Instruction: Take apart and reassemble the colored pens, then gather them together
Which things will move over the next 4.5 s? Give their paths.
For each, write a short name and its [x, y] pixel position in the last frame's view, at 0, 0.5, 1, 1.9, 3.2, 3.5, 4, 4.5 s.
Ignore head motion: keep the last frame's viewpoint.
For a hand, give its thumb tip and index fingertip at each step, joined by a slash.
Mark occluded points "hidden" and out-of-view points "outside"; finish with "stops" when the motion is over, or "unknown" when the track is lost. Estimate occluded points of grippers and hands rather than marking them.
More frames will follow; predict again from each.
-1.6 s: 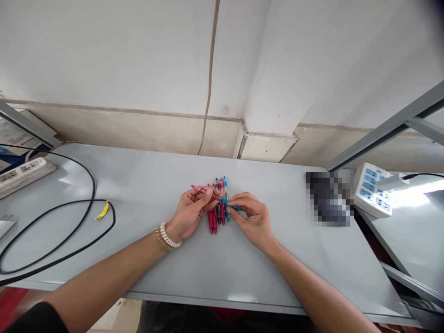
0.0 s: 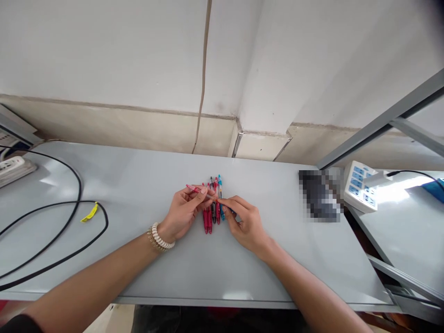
pen with blue grip and pink top: [214, 199] [226, 198] [218, 201] [210, 196] [210, 200] stops
left hand: [210, 189]/[210, 193] [191, 181]/[198, 182] [205, 185]/[201, 186] [208, 187]/[198, 189] [212, 189]/[200, 191] [212, 190]/[200, 192] [214, 192]/[202, 194] [212, 190]/[205, 195]
right hand: [226, 208]/[214, 202] [231, 201]/[226, 200] [227, 207]/[220, 206] [227, 209]/[222, 209] [223, 211]/[220, 200] [224, 212]/[217, 201] [224, 209]/[219, 213] [219, 213]/[219, 219]

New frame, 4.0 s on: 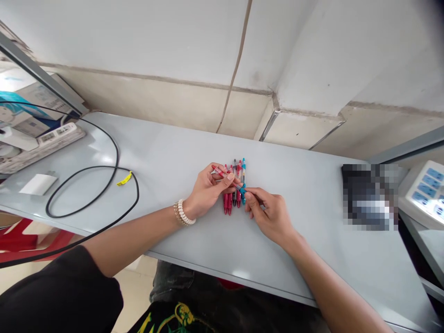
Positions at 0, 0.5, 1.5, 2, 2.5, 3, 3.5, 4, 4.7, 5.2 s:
pen with blue grip and pink top: [234, 182] [235, 184] [194, 163] [197, 167] [203, 162] stops
blue pen: [243, 179] [243, 179] [243, 179] [250, 180] [240, 174] [239, 179] [237, 179] [238, 179] [242, 182] [264, 177]
left hand: [240, 174]/[225, 174] [238, 171]/[229, 176] [205, 154]/[200, 145] [203, 162]/[199, 149] [232, 166]/[228, 162] [231, 168]/[225, 170] [232, 168]/[228, 171] [231, 167]/[227, 171] [231, 168]/[228, 171] [206, 153]/[211, 155]
right hand: [247, 194]/[240, 196] [241, 197]/[239, 203] [244, 196]/[240, 198] [252, 196]/[251, 196] [253, 186]/[248, 184] [253, 188]/[244, 190] [251, 190]/[247, 184] [252, 190]/[250, 185] [250, 192]/[243, 181] [271, 183]/[264, 179]

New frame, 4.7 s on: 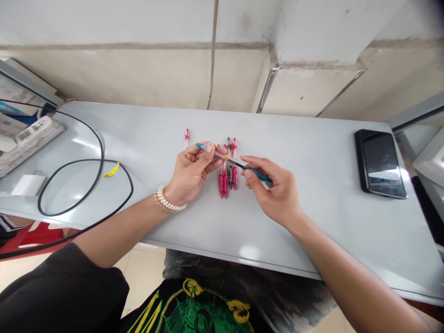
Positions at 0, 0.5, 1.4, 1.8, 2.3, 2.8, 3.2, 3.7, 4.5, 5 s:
blue pen: [232, 161] [259, 152] [236, 165] [239, 169] [235, 166] [232, 165] [231, 163] [230, 165] [194, 170] [167, 141]
left hand: [220, 146]/[218, 151] [194, 133]/[198, 135] [212, 136]/[211, 145] [231, 156]/[225, 157] [228, 153]/[221, 157] [223, 148]/[216, 153] [221, 144]/[215, 151] [224, 146]/[215, 155] [187, 126]/[192, 140] [168, 112]/[156, 116]
right hand: [246, 172]/[238, 161] [269, 158]/[260, 155] [254, 172]/[243, 170] [246, 176]/[245, 178] [249, 174]/[244, 173] [246, 177]/[244, 172] [245, 177]/[242, 168] [245, 180]/[239, 175] [238, 181]/[236, 187] [239, 183]/[234, 183]

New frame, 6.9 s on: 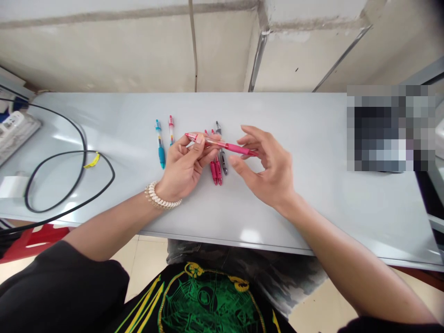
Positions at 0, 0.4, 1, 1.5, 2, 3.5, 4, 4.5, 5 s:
pink pen (grip and refill): [238, 149] [235, 152] [240, 156] [233, 155] [233, 155] [245, 160] [249, 153] [249, 152] [244, 159]
left hand: [208, 133]/[208, 139] [209, 133]/[208, 138] [208, 135]/[207, 138] [208, 134]/[209, 139] [209, 134]/[209, 139] [209, 133]/[208, 140] [190, 124]/[195, 129] [193, 123]/[199, 132] [196, 124]/[201, 133]
right hand: [235, 154]/[231, 148] [235, 154]/[232, 149] [235, 156]/[228, 148] [233, 158]/[229, 156] [234, 157]/[228, 149] [234, 160]/[223, 153] [243, 154]/[234, 149] [247, 156]/[230, 140] [238, 162]/[225, 155]

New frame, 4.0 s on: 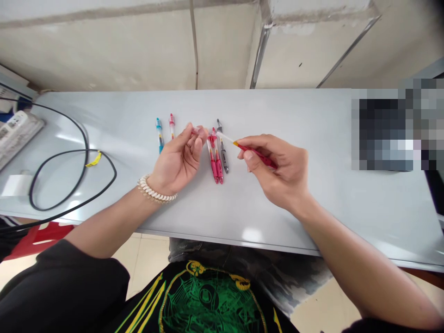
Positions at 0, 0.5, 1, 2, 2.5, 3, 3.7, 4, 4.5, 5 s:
pink pen (grip and refill): [250, 151] [249, 149] [244, 156] [243, 156] [241, 158] [241, 160] [236, 163] [233, 162] stops
clear pen barrel with pink clicker: [199, 132] [200, 136] [201, 135] [198, 134] [195, 134] [198, 137] [200, 160] stops
left hand: [190, 122]/[195, 127] [194, 121]/[199, 130] [196, 122]/[202, 131] [194, 125]/[200, 129] [190, 126]/[199, 130] [192, 122]/[199, 130] [207, 141]/[206, 157] [207, 140]/[206, 160] [209, 149]/[211, 159] [207, 143]/[208, 157]
right hand: [244, 152]/[235, 147] [249, 154]/[231, 138] [239, 160]/[225, 153] [240, 160]/[226, 154] [239, 161]/[225, 156] [242, 164]/[227, 159] [245, 169]/[225, 164] [246, 169]/[224, 166] [247, 167]/[227, 167] [249, 162]/[233, 170]

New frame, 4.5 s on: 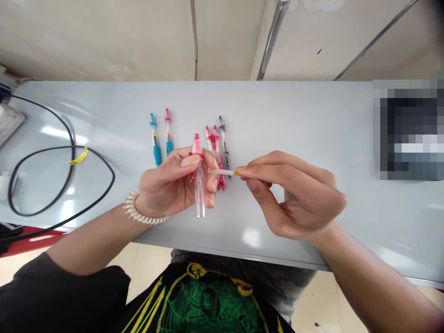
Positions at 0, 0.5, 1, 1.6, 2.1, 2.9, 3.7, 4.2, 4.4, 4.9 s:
pink pen (grip and refill): [241, 174] [238, 171] [246, 160] [246, 156] [247, 154] [240, 160] stops
clear pen barrel with pink clicker: [199, 176] [199, 174] [194, 152] [196, 150] [193, 148] [193, 149] [193, 150] [193, 150] [194, 151] [186, 146]
left hand: [211, 159]/[214, 171] [209, 149]/[210, 166] [190, 137]/[201, 142] [196, 128]/[203, 144] [195, 130]/[201, 142] [193, 130]/[201, 142] [194, 133]/[201, 144] [190, 136]/[203, 144] [194, 132]/[202, 145] [187, 129]/[191, 139]
right hand: [256, 179]/[234, 182] [259, 172]/[239, 182] [265, 165]/[247, 169] [264, 167]/[244, 164] [264, 165]/[244, 158] [257, 169]/[239, 167] stops

